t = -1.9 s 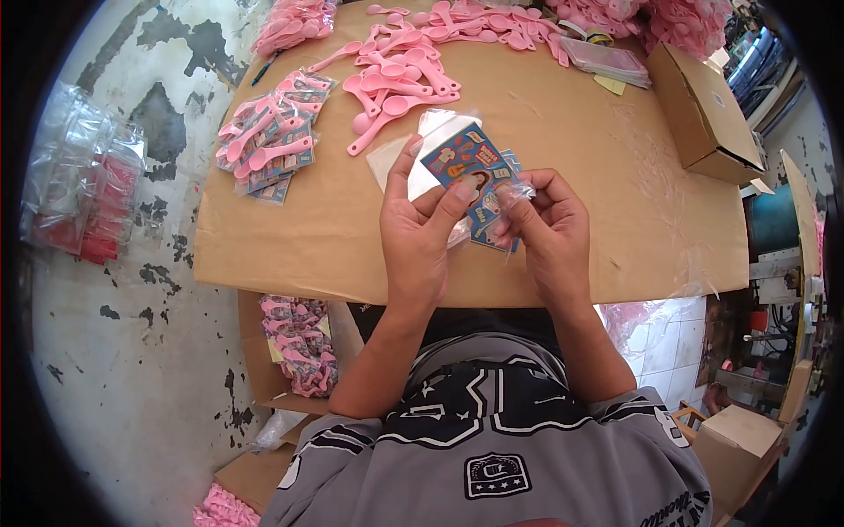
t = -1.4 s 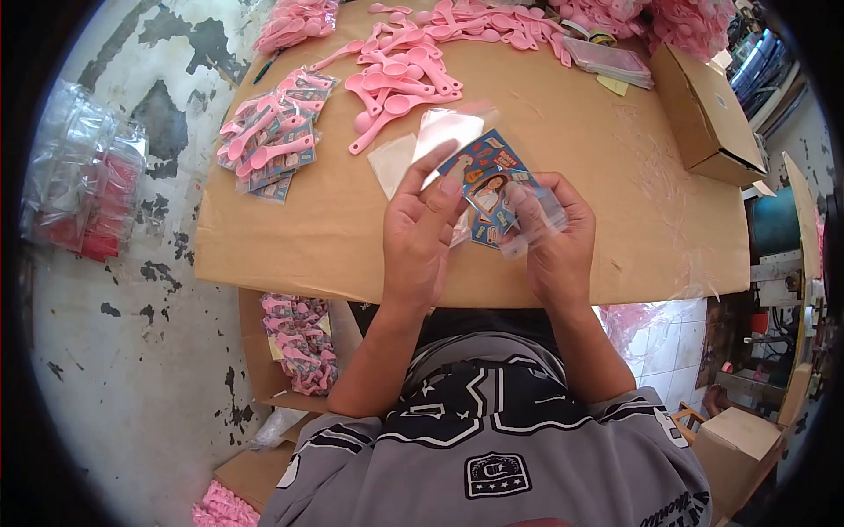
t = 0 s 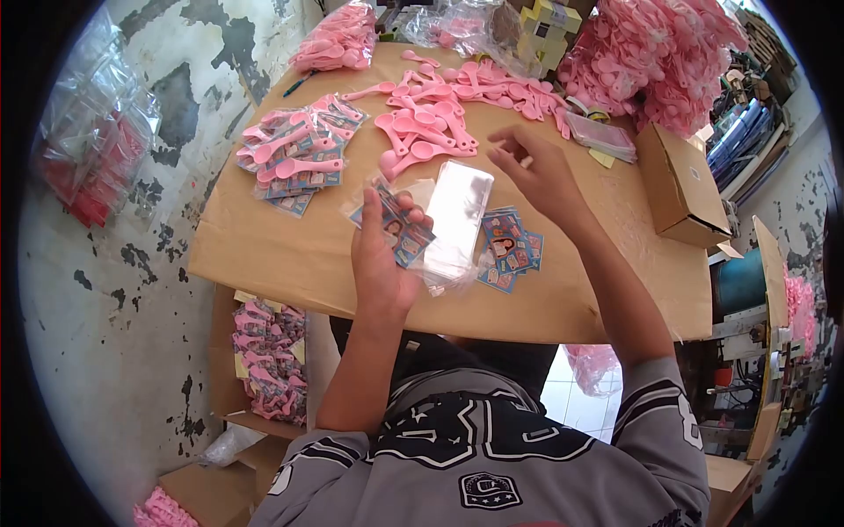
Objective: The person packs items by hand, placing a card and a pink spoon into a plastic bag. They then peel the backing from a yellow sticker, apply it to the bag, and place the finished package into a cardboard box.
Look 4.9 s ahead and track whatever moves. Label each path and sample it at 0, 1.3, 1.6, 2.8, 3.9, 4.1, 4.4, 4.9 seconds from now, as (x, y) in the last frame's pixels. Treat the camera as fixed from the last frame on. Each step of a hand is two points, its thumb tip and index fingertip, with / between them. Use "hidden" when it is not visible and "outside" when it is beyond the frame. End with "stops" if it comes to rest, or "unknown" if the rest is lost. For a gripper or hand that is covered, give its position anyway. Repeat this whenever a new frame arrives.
blue illustrated card: (393, 224) (404, 220) (423, 231) (495, 253) (483, 303) (473, 295) (470, 285) (478, 285)
clear plastic bag: (400, 231) (422, 234) (441, 239) (522, 261) (493, 278) (477, 279) (470, 278) (479, 279)
pink plastic spoon: hidden (426, 236) (439, 232) (497, 246) (507, 279) (491, 260) (488, 251) (495, 248)
left hand: (364, 192)/(390, 174) (350, 198)/(397, 168) (390, 199)/(433, 180) (427, 207)/(447, 191) (511, 285)/(505, 226) (498, 270)/(495, 239) (495, 255)/(495, 238) (486, 248)/(494, 235)
right hand: (493, 153)/(497, 145) (482, 269)/(478, 249) (485, 270)/(491, 254) (498, 261)/(501, 218) (545, 213)/(548, 204) (613, 201)/(615, 202) (525, 245)/(517, 242) (522, 247)/(517, 241)

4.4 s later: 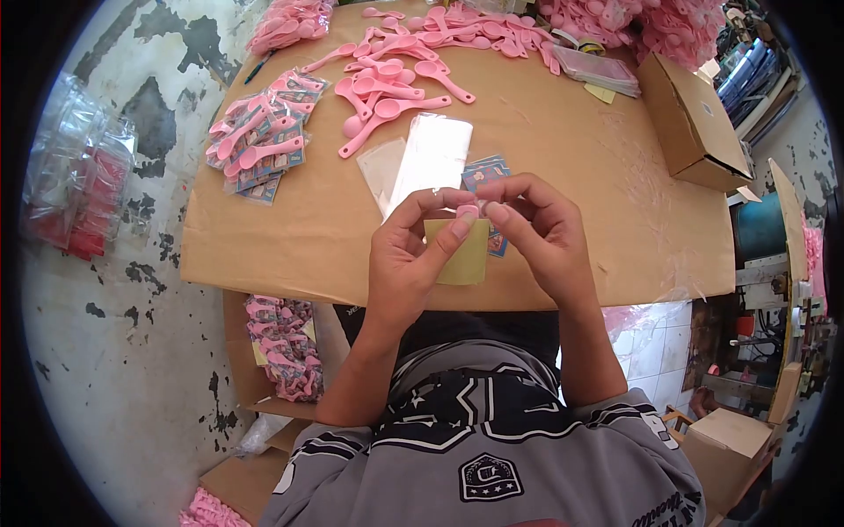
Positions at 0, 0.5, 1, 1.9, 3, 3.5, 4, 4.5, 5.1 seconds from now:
blue illustrated card: (456, 250) (464, 251) (469, 271) (284, 115) (314, 136) stops
clear plastic bag: (456, 242) (464, 244) (469, 264) (289, 112) (314, 136) stops
pink plastic spoon: (467, 213) (471, 210) (471, 228) (284, 111) (294, 138) stops
pile of packaged pink spoons: (262, 134) (262, 134) (262, 134) (262, 134) (262, 134) (262, 134) (262, 134) (262, 134) (261, 151)
left hand: (465, 220)/(466, 199) (453, 214)/(463, 196) (426, 234)/(437, 234) (266, 151)/(261, 108) unknown
right hand: (503, 205)/(493, 201) (500, 207)/(493, 200) (507, 230)/(495, 234) (542, 214)/(543, 198) (400, 263)/(386, 243) (286, 185)/(279, 151) (235, 159)/(233, 107) (228, 163)/(242, 116) (229, 165)/(230, 117)

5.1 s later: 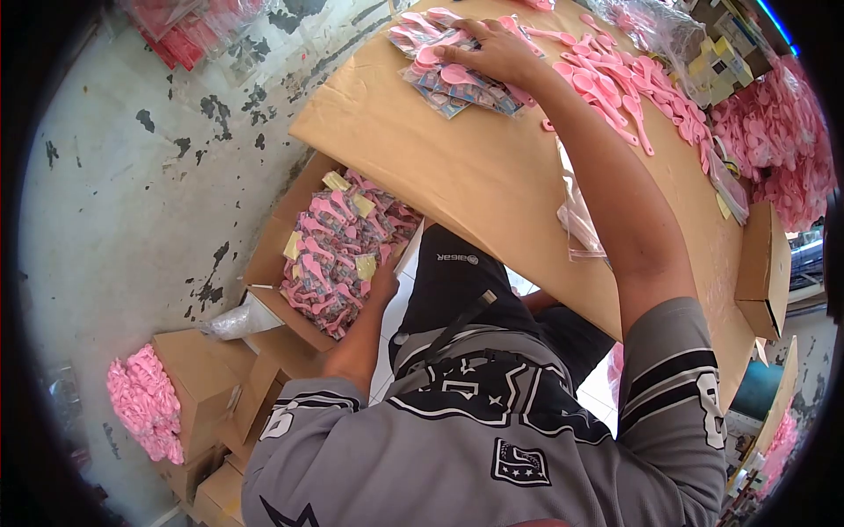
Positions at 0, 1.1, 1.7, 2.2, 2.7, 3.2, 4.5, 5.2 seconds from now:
blue illustrated card: (480, 90) (449, 149) (434, 178) (384, 209) (286, 246) hidden hidden hidden
clear plastic bag: (480, 90) (449, 149) (434, 178) (384, 209) (286, 246) hidden hidden hidden
pink plastic spoon: (475, 80) (448, 137) (432, 170) (381, 204) (286, 248) hidden hidden hidden
pile of packaged pink spoons: (459, 69) (423, 122) (412, 140) (366, 174) (278, 217) (344, 237) (344, 237) hidden
small bunch of packaged spoons: hidden (408, 47) (408, 47) (408, 47) (408, 47) (408, 47) (301, 184) hidden
left hand: (389, 275)/(397, 255) (353, 176)/(320, 166) (405, 139)/(342, 135) (355, 169)/(330, 151) (261, 220)/(262, 208) (281, 221)/(271, 222) (324, 194)/(304, 166) (449, 244)/(442, 232)
right hand: (438, 59)/(450, 19) (387, 73)/(436, 39) (413, 98)/(468, 78) (368, 160)/(423, 123) (289, 208)/(318, 177) (406, 147)/(416, 120) (648, 297)/(647, 264) (728, 250)/(733, 237)

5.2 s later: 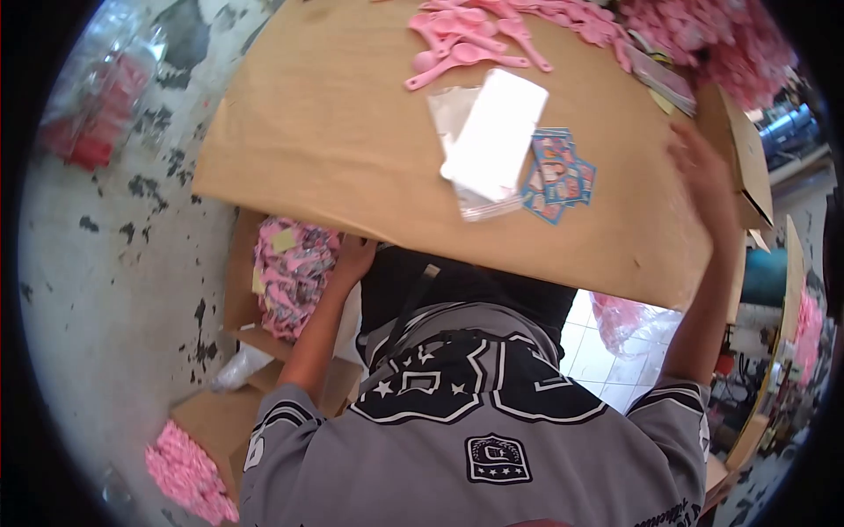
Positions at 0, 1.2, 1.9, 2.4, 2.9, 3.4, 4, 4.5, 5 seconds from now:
blue illustrated card: (555, 161) (592, 143) (593, 143) (469, 168) (531, 161) (525, 167) (529, 165) (513, 127) (505, 138)
clear plastic bag: hidden (430, 119) (450, 126) (427, 113) (428, 99) (471, 115) (485, 110) (533, 129) (520, 135)
left hand: (378, 234)/(370, 223) (432, 122)/(421, 109) (428, 112)/(433, 115) (370, 92)/(388, 99) (411, 91)/(415, 77) (494, 114)/(495, 99) (515, 130)/(514, 112) (537, 137)/(537, 114) (528, 124)/(512, 73)
right hand: (673, 146)/(676, 130) (611, 158)/(603, 163) (620, 152)/(604, 159) (496, 166)/(502, 160) (559, 163)/(547, 162) (560, 168)/(546, 165) (558, 178)/(546, 171) (578, 149)/(575, 145) (553, 153)/(544, 143)

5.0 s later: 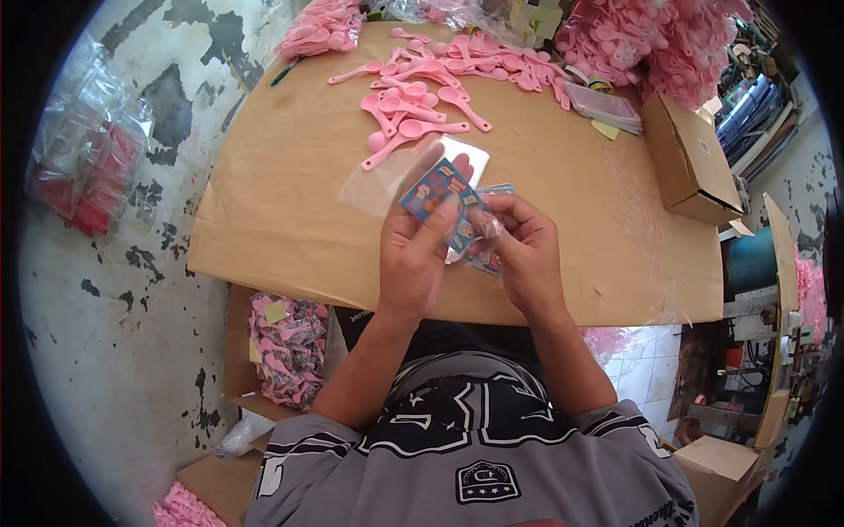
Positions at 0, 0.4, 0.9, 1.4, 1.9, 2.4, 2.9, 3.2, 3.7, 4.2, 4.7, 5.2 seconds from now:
blue illustrated card: (446, 206) (448, 227) (390, 215) (360, 215) (302, 205) (401, 205) (410, 208) (422, 215) (480, 225) (472, 263) (479, 276) (463, 255)
clear plastic bag: (448, 204) (453, 234) (392, 218) (366, 219) (327, 204) (418, 213) (420, 225) (434, 240) (484, 203) (480, 238) (487, 248) (463, 247)
pink plastic spoon: (463, 107) (463, 107) (463, 107) (458, 100) (440, 190) (398, 204) (404, 202) (411, 211) (486, 181) (483, 228) (489, 248) (469, 221)
left hand: (449, 196)/(436, 151) (419, 188)/(411, 137) (370, 185)/(387, 168) (323, 189)/(352, 171) (250, 199)/(272, 169) (359, 178)/(394, 157) (390, 173)/(417, 163) (395, 175)/(435, 165) (445, 199)/(452, 164) (487, 232)/(477, 179) (487, 251)/(478, 197) (453, 223)/(459, 206)
right hand: (480, 214)/(475, 205) (462, 236)/(475, 237) (439, 264)/(439, 239) (478, 115)/(485, 108) (475, 208)/(474, 201) (447, 238)/(459, 214) (454, 277)/(448, 251) (491, 230)/(464, 214) (494, 215)/(504, 164) (514, 195)/(516, 168) (551, 168)/(556, 160) (493, 224)/(484, 213)

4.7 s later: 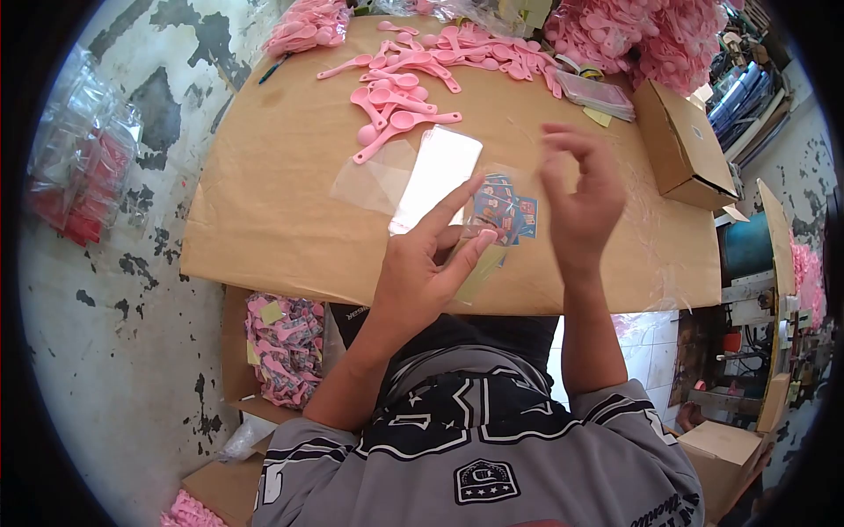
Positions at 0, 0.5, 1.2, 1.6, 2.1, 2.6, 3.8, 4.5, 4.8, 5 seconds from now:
blue illustrated card: (477, 266) (459, 246) (477, 255) (468, 243) (302, 190) stops
clear plastic bag: (484, 237) (459, 238) (477, 249) (467, 236) (302, 190) stops
pink plastic spoon: (487, 237) (464, 211) (472, 224) (464, 217) (298, 187) stops
blue illustrated card: hidden hidden hidden hidden (490, 232) (502, 208) (548, 207) (536, 187) (487, 199) (489, 202)
clear plastic bag: hidden hidden hidden hidden hidden (441, 193) (379, 222) (410, 221) (439, 200) (445, 206)
left hand: (485, 239)/(474, 185) (450, 212)/(455, 195) (449, 240)/(454, 238) (455, 251)/(458, 218) (268, 200)/(269, 174) (436, 224)/(427, 217) (422, 231)/(419, 223) (418, 233)/(418, 221) (451, 250)/(453, 237) (466, 251)/(458, 239)
right hand: (548, 154)/(552, 145) (490, 212)/(480, 201) (509, 221)/(502, 223) (478, 226)/(486, 182) (523, 208)/(539, 203) (511, 223)/(538, 219) (571, 199)/(573, 184) (557, 192)/(553, 190) (490, 222)/(493, 216) (499, 208)/(502, 209)

